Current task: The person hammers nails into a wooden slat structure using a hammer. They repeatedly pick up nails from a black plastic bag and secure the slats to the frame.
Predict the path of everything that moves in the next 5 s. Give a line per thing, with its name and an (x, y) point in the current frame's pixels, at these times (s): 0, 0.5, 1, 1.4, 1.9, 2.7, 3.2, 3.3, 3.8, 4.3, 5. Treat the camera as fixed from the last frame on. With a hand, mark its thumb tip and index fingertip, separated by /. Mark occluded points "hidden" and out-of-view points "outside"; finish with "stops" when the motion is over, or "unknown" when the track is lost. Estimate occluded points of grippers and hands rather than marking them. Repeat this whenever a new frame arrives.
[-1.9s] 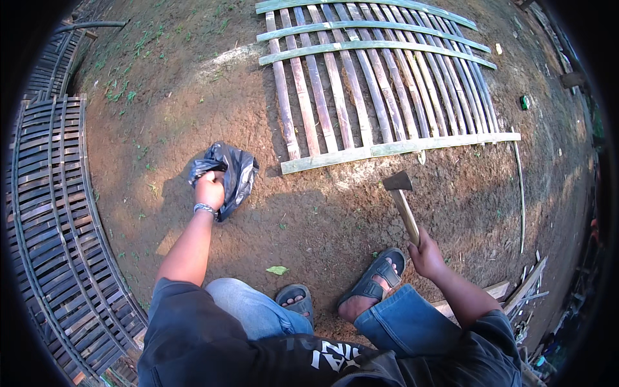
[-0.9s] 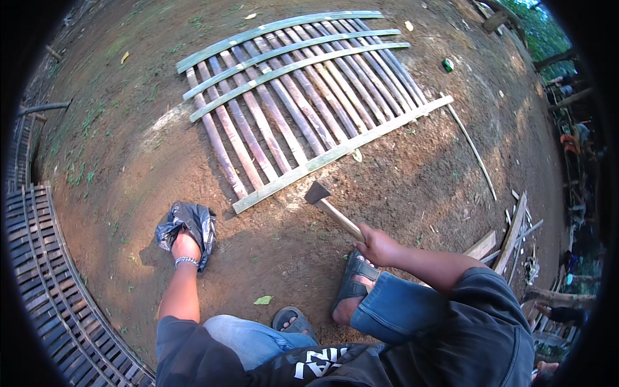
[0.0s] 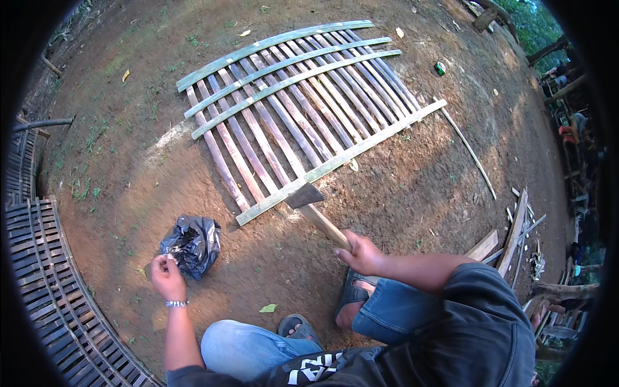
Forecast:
wooden-handled hatchet used as a hammer: (318, 217) (257, 206) (269, 199) (312, 189) (319, 212) (310, 207) (308, 208) (307, 209) (309, 208) (305, 206) (300, 209)
small metal nail: (168, 257) (266, 264) (271, 257) (264, 212) hidden hidden hidden hidden (275, 197) stops
left hand: (173, 256)/(172, 257) (266, 271)/(260, 270) (272, 264)/(270, 255) (265, 216)/(264, 214) (270, 198)/(270, 179) (270, 203)/(270, 201) (275, 199)/(272, 197) stops
right hand: (334, 253)/(336, 238) (270, 267)/(273, 247) (274, 257)/(278, 238) (321, 226)/(327, 213) (327, 248)/(332, 237) (314, 241)/(319, 236) (317, 237)/(323, 225) (317, 237)/(323, 225) (319, 237)/(324, 225) (319, 235)/(319, 217) (322, 236)/(320, 218)

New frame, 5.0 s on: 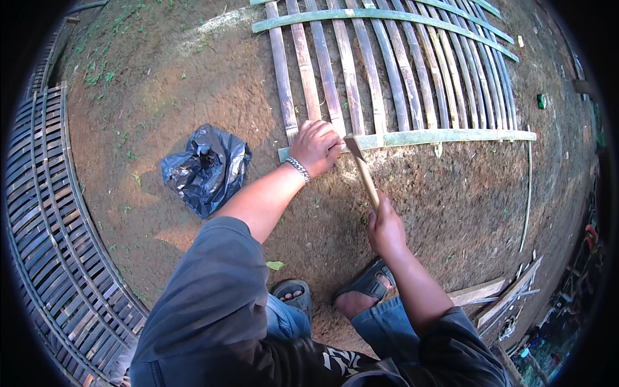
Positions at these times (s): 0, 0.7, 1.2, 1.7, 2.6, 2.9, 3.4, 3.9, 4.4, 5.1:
wooden-handled hatchet used as a hammer: (363, 169) (388, 169) (370, 174) (374, 170) (374, 167) (371, 169) (386, 161) (398, 182) (391, 164) (392, 165)
left hand: (339, 146)/(334, 145) (332, 148)/(341, 115) (334, 148)/(346, 123) (328, 144)/(340, 122) (331, 143)/(343, 121) (329, 143)/(343, 119) (328, 141)/(339, 119) (330, 143)/(341, 120) (318, 136)/(330, 112) (209, 173)/(208, 165)
right hand: (373, 212)/(381, 191) (380, 213)/(391, 195) (371, 217)/(379, 198) (375, 210)/(383, 188) (378, 211)/(386, 188) (380, 208)/(390, 188) (376, 203)/(386, 183) (375, 205)/(383, 187) (385, 207)/(395, 193) (387, 207)/(398, 192)

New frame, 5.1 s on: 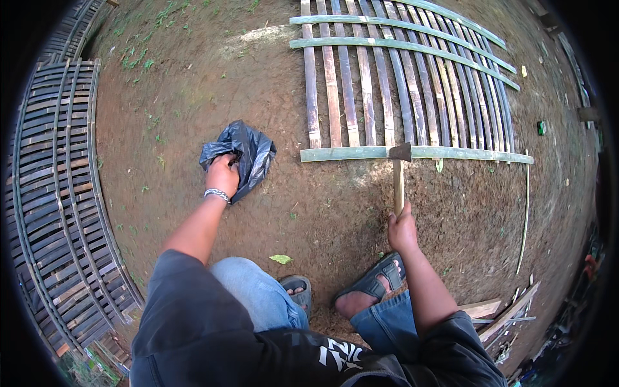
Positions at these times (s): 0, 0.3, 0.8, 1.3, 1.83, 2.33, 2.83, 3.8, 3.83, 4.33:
small metal nail: hidden hidden hidden (232, 146) (322, 184) (329, 162) (331, 158) (336, 151) stops
left hand: (234, 165)/(234, 159) (232, 174)/(236, 165) (235, 168)/(237, 164) (225, 138)/(228, 142) (321, 186)/(328, 181) (327, 164)/(329, 159) (339, 148)/(343, 140) (335, 153)/(332, 151) stops

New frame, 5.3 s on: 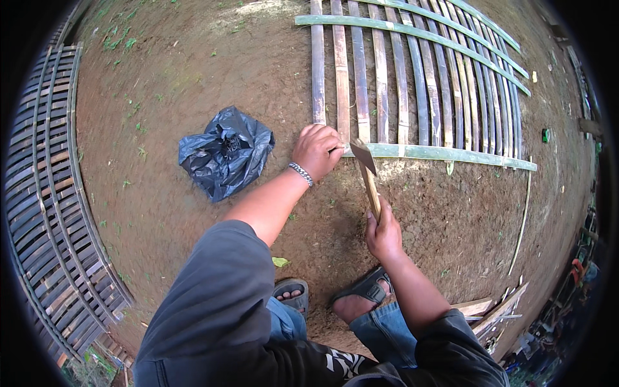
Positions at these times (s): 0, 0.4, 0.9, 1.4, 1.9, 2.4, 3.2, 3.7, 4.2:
wooden-handled hatchet used as a hammer: (368, 177) (362, 177) (367, 176) (383, 158) (373, 179) (377, 167) (407, 190) (365, 166) (462, 258)
left hand: (340, 151)/(336, 149) (340, 151)/(336, 149) (340, 149)/(337, 148) (340, 151)/(339, 144) (333, 152)/(347, 120) (335, 154)/(344, 122) (337, 152)/(346, 120) (334, 151)/(341, 120) (227, 172)/(203, 156)
right hand: (369, 215)/(376, 194) (372, 214)/(377, 191) (373, 214)/(379, 192) (376, 197)/(386, 177) (372, 219)/(383, 199) (374, 210)/(385, 186) (373, 207)/(383, 185) (382, 207)/(383, 189) (453, 294)/(458, 287)

